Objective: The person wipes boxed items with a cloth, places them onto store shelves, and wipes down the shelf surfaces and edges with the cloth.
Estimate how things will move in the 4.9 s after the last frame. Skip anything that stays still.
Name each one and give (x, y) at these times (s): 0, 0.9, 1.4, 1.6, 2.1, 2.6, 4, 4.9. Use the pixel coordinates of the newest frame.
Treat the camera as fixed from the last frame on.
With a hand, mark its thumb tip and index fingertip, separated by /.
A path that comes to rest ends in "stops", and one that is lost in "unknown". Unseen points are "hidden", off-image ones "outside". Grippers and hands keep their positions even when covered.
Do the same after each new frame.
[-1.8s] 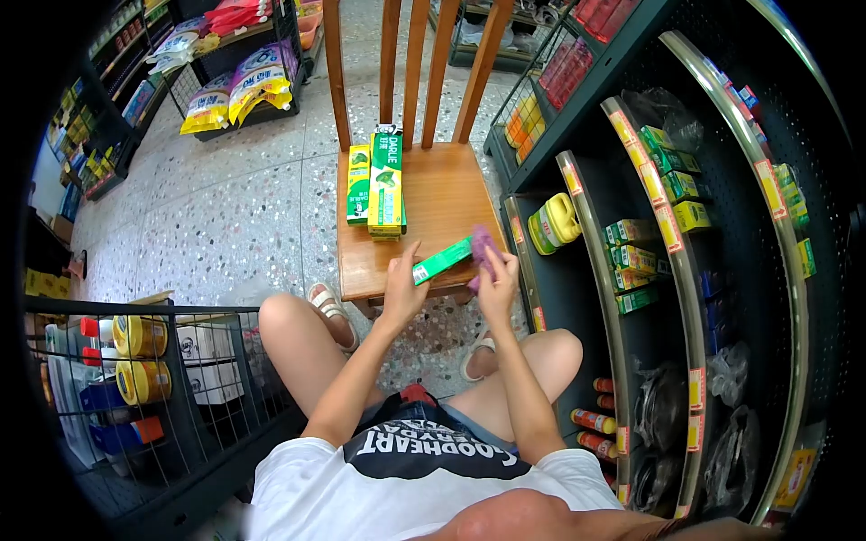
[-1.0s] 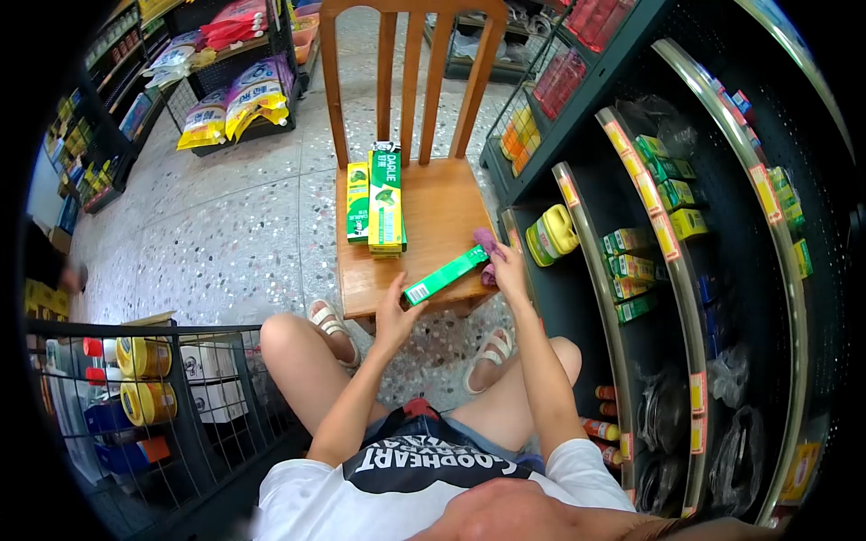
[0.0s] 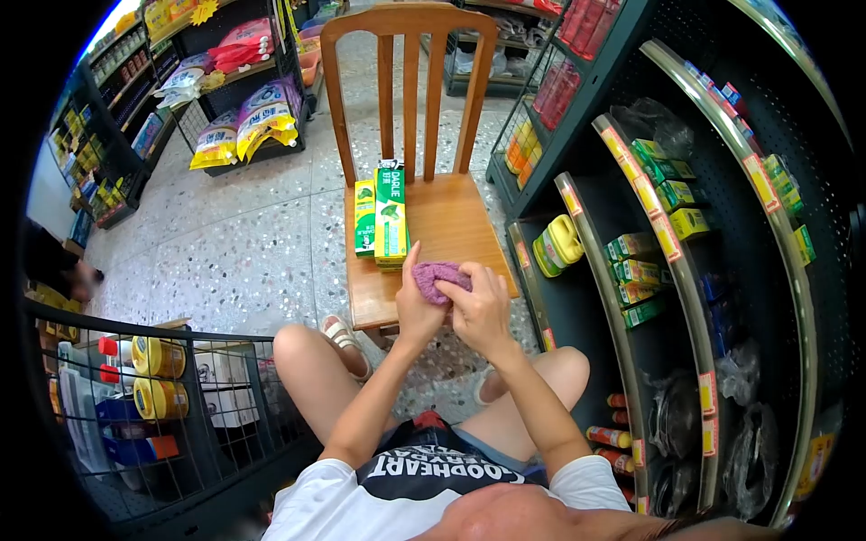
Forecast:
purple cloth: (438, 280) (473, 257) (486, 274) stops
green and yellow Darlie toothpaste box: (398, 266) (341, 221) (360, 214) (363, 213) (362, 213) (365, 214) (354, 238) (333, 277)
bunch of small green and yellow toothpaste boxes: (364, 216) (364, 216) (364, 216) (364, 216) (349, 230) (350, 224) (364, 224) (332, 254)
left hand: (455, 285)/(416, 242) (314, 257)/(306, 252) (351, 232)/(345, 241) (354, 228)/(353, 236) (359, 220)/(367, 223) (354, 209)/(374, 221) (353, 241)/(368, 236) (336, 271)/(341, 271)
right hand: (459, 296)/(444, 277) (463, 263)/(469, 249) (417, 290)/(420, 272) (389, 296)/(389, 278) (387, 285)/(382, 269) (393, 278)/(395, 267) (392, 256)/(398, 237) (364, 266)/(370, 252)

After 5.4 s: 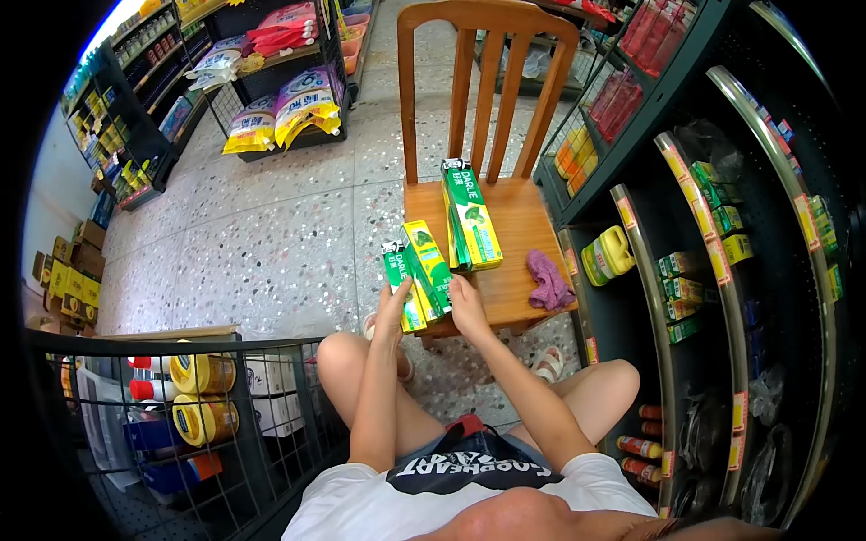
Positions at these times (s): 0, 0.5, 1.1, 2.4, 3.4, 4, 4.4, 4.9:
bunch of small green and yellow toothpaste boxes: (424, 272) (403, 279) (403, 293) hidden (850, 318) (849, 288) (840, 273) (842, 260)
left hand: (405, 276)/(409, 275) (391, 275)/(408, 275) (378, 296)/(396, 284) unknown
right hand: (450, 279)/(441, 279) (416, 297)/(423, 280) (430, 329)/(439, 286) unknown

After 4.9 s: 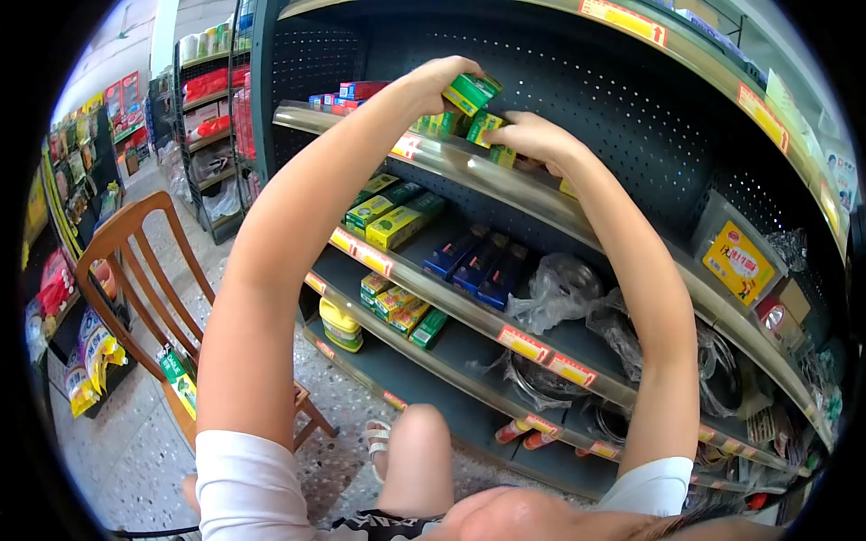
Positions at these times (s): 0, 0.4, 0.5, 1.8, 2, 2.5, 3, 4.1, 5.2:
bunch of large green and yellow toothpaste boxes: (177, 379) (177, 379) (177, 379) (177, 379) (177, 379) (187, 387) (185, 403) (201, 426) (225, 463)
left hand: (479, 70)/(479, 74) (466, 69)/(461, 73) (462, 72)/(458, 76) (209, 296)/(213, 283) (161, 375)/(160, 368) (174, 404)/(186, 405) (181, 414)/(200, 405) (198, 446)/(199, 450) (244, 497)/(224, 492)
right hand: (482, 139)/(496, 134) (486, 138)/(495, 129) (492, 138)/(492, 123) (360, 196)/(341, 161) (273, 317)/(248, 298) (190, 388)/(206, 377) (184, 408)/(195, 395) (229, 425)/(226, 404) (256, 485)/(257, 452)

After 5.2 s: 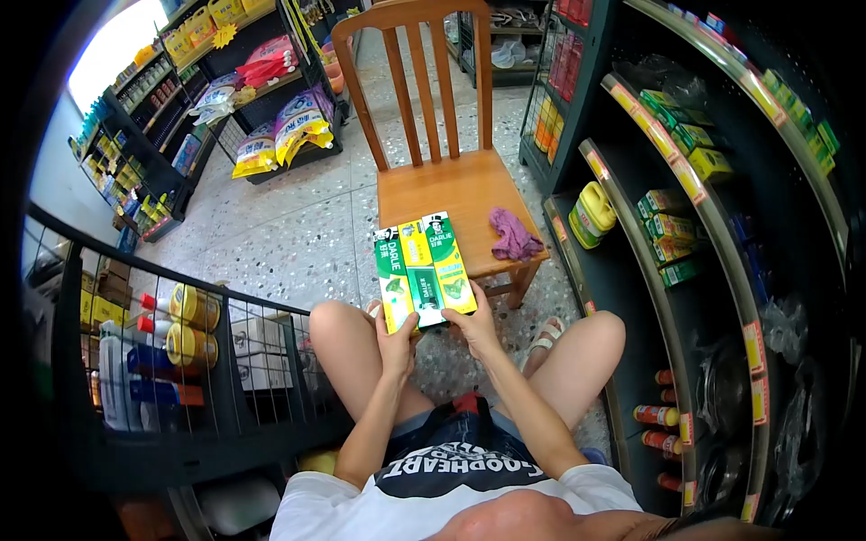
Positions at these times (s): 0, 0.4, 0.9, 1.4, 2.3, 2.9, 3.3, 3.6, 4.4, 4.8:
bunch of large green and yellow toothpaste boxes: (424, 273) (476, 312) (707, 288) hidden hidden hidden hidden hidden hidden hidden
left hand: (416, 316)/(392, 299) (460, 351)/(425, 327) (622, 333)/(592, 263) unknown
right hand: (442, 312)/(464, 282) (490, 349)/(509, 309) (670, 358)/(712, 308) unknown

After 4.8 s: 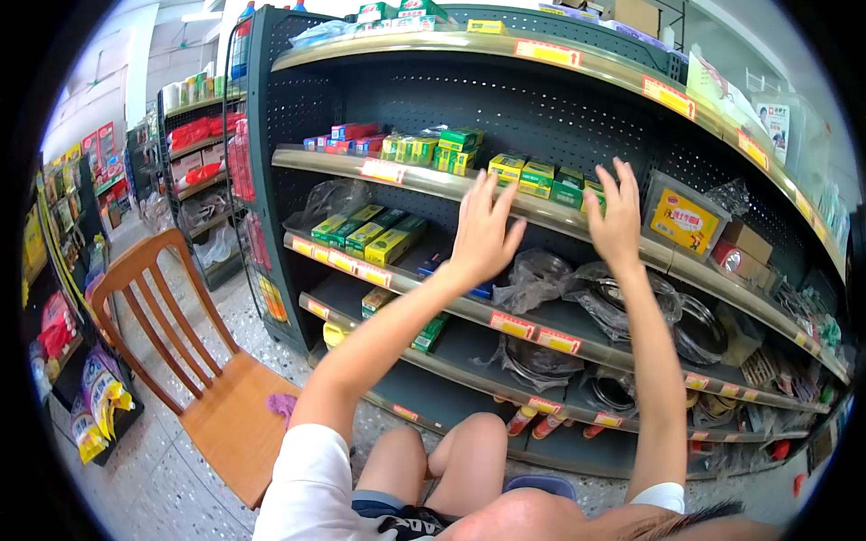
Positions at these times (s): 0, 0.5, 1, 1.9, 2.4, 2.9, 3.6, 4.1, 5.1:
small steel bowls in plastic wrap: (536, 280) (536, 280) (536, 280) (540, 277) (558, 259) (569, 284) (591, 291) stops
bunch of three blue toothpaste boxes: (453, 270) (453, 270) (453, 270) (453, 270) (453, 270) (453, 270) (453, 270) (460, 265) (444, 250)
left hand: (517, 223)/(510, 185) (347, 375)/(341, 358) (266, 416)/(260, 407) (404, 324)/(399, 300) (342, 345)/(336, 327) (337, 360)/(331, 344) (323, 376)/(318, 361) (406, 306)/(397, 279) (427, 255)/(406, 254)
right hand: (587, 195)/(598, 174) (390, 353)/(373, 340) (322, 367)/(308, 351) (543, 297)/(545, 267) (561, 277)/(560, 267) (570, 299)/(570, 295) (599, 307)/(601, 302) (490, 271)/(506, 278) (473, 241)/(469, 250)

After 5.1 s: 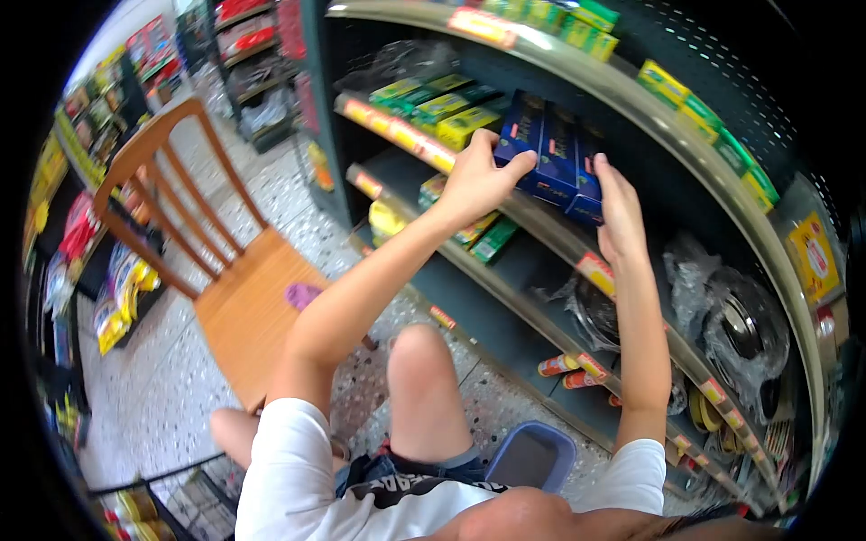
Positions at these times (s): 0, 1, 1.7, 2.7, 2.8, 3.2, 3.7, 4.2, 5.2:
bunch of three blue toothpaste boxes: (552, 156) (217, 322) (214, 311) (201, 294) stops
long green and yellow toothpaste box: (396, 92) (396, 92) (396, 92) (396, 92) (396, 92) (402, 91) (399, 89) (364, 51) (245, 265)
crumpled clear plastic bag: (401, 64) (401, 64) (401, 64) (401, 64) (401, 64) (401, 64) (401, 64) (377, 61) (368, 59)
left hand: (532, 157)/(497, 146) (221, 354)/(207, 353) (209, 312)/(192, 306) (360, 84)/(360, 92) (365, 87)/(363, 88) (397, 100)/(380, 93) (392, 101)/(377, 94) (353, 48)/(342, 66) (229, 305)/(234, 300)
right hand: (597, 158)/(583, 165) (228, 312)/(234, 306) (338, 169)/(347, 138) (404, 74)/(419, 77) (409, 74)/(418, 76) (423, 86)/(431, 82) (440, 92)/(446, 84) (419, 79)/(425, 72) (347, 93)/(365, 73)

